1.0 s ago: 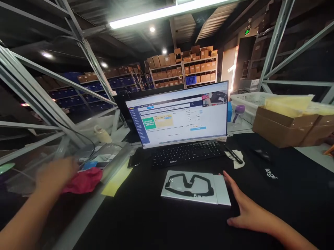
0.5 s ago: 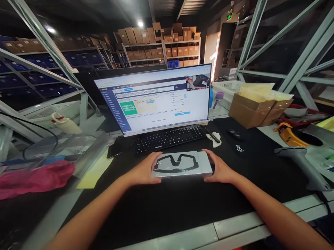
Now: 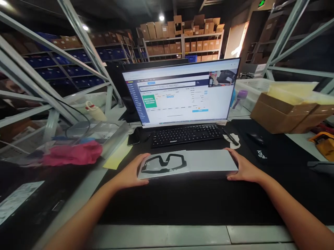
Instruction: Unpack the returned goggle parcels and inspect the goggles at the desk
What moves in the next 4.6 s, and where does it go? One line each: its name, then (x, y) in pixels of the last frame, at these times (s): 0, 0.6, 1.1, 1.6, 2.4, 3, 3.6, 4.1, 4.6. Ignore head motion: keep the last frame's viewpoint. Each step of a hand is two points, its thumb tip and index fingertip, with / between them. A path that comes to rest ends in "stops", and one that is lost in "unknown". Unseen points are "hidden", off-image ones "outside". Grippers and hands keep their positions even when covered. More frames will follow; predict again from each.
silver box sleeve with goggle print: (163, 165) (150, 166) (120, 170) (130, 160) (108, 158) stops
silver inner box tray: (210, 162) (212, 158) (209, 167) (205, 178) (197, 195) (198, 200) (190, 189) (181, 185) (172, 181)
white leaflet with blue stripe: hidden hidden hidden (213, 158) (213, 158) (218, 149) (186, 191) (186, 191) (176, 184)
white paper card: hidden hidden hidden (195, 148) (195, 148) (195, 148) (195, 148) (192, 148) (172, 186)
left hand: (147, 179)/(148, 155) (135, 192)/(123, 165) (122, 183)/(94, 162) (125, 181)/(123, 144) (138, 180)/(129, 155) (173, 215)/(180, 189) (172, 209)/(174, 179) unknown
right hand: (228, 176)/(224, 149) (222, 168)/(224, 146) unknown

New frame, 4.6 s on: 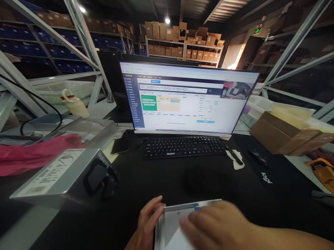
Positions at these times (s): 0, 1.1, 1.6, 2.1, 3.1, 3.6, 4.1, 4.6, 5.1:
silver inner box tray: (175, 224) hidden (175, 172) (173, 169) stops
white leaflet with blue stripe: (175, 219) hidden (175, 171) (177, 170) (179, 168) stops
white paper card: (178, 240) hidden (171, 175) hidden hidden (170, 172) stops
black zippered goggle case: (204, 182) (221, 170) (227, 174) (228, 201) hidden hidden (203, 217) (195, 176) (170, 204)
yellow sticky note: hidden (239, 181) (245, 186) (244, 206) (290, 178) hidden hidden hidden hidden
right hand: (192, 226)/(183, 217) (245, 169)/(241, 177) (246, 171)/(246, 185) (239, 181)/(230, 200) (316, 193)/(294, 187) outside unknown

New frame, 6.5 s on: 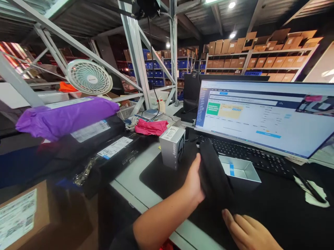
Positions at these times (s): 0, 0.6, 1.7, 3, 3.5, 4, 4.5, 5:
silver inner box tray: (240, 173) (240, 173) (240, 173) (242, 174) (240, 168) (254, 161) stops
white leaflet with blue stripe: (229, 169) (229, 169) (229, 169) (232, 172) (233, 170) (235, 163) stops
black zippered goggle case: (215, 177) (218, 189) (243, 212) (253, 208) (253, 208) (253, 208) (271, 207) hidden
gray cloth pouch: hidden (217, 180) (288, 172) outside outside (328, 166) (308, 165) (256, 173)
small printed packet: hidden hidden (258, 209) (237, 183) (225, 169) (227, 162) stops
left hand: (200, 154)/(214, 161) (223, 203)/(217, 182) (246, 221)/(244, 221) (211, 181)/(209, 184) (219, 175)/(215, 172) (222, 239)/(244, 217) (243, 192)/(246, 174) (238, 179)/(243, 164)
right hand: (238, 223)/(222, 216) (227, 187)/(226, 167) (304, 168)/(304, 169) outside unknown

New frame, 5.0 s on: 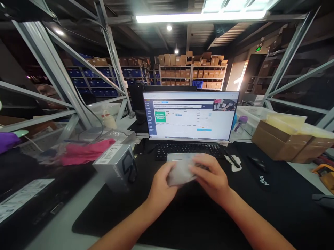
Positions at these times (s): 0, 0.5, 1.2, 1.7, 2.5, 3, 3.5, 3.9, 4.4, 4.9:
gray cloth pouch: (182, 172) (173, 184) (163, 205) (158, 199) (173, 204) (171, 185) (157, 184) (158, 190) stops
clear goggles with black arms: hidden hidden hidden hidden hidden (191, 166) (193, 157) (192, 156) (187, 146) (192, 140)
left hand: (179, 180)/(180, 164) (175, 197)/(166, 170) (168, 198)/(172, 186) (146, 189)/(154, 184) (174, 219)/(171, 186) (158, 202)/(162, 191) (150, 197)/(152, 181) (181, 166)/(172, 146) (173, 142)/(174, 148) (173, 146)/(175, 149)
right hand: (197, 172)/(191, 167) (191, 172)/(187, 173) (179, 188)/(172, 189) (179, 196)/(176, 198) (184, 194)/(177, 197) (192, 170)/(189, 169) (213, 146)/(215, 149) (211, 149)/(213, 152) (204, 150)/(203, 152) (210, 155)/(209, 157)

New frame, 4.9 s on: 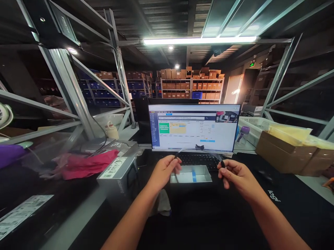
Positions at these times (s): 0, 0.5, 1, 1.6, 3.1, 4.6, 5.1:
clear goggles with black arms: (199, 153) (190, 160) (185, 152) (174, 146) (182, 154) (199, 162) (192, 163)
white cleaning cloth: (242, 176) (242, 176) (242, 176) (241, 175) hidden (212, 176) (206, 173)
left hand: (181, 159)/(181, 162) (188, 165)/(186, 160) (180, 166)/(178, 156) (172, 156)/(169, 151) (176, 168)/(179, 156) (194, 186)/(198, 168) (191, 182)/(190, 163)
right hand: (219, 169)/(217, 170) (201, 185)/(196, 187) (210, 172)/(206, 169) (242, 170)/(244, 169) unknown

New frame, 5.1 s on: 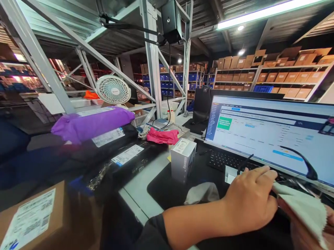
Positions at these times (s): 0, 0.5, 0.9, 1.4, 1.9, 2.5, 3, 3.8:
clear goggles with black arms: (282, 174) (273, 166) (291, 181) (291, 182) (290, 178) (294, 184) (294, 184) (283, 177)
white cleaning cloth: (311, 198) (298, 189) (317, 189) (312, 190) (308, 193) (317, 193) (320, 194) (294, 190)
left hand: (275, 195)/(277, 172) (266, 187)/(268, 168) (268, 191)/(283, 176) (266, 187)/(280, 172) (264, 185)/(281, 172) (264, 186)/(283, 174) (263, 188)/(284, 175) (260, 183)/(269, 167)

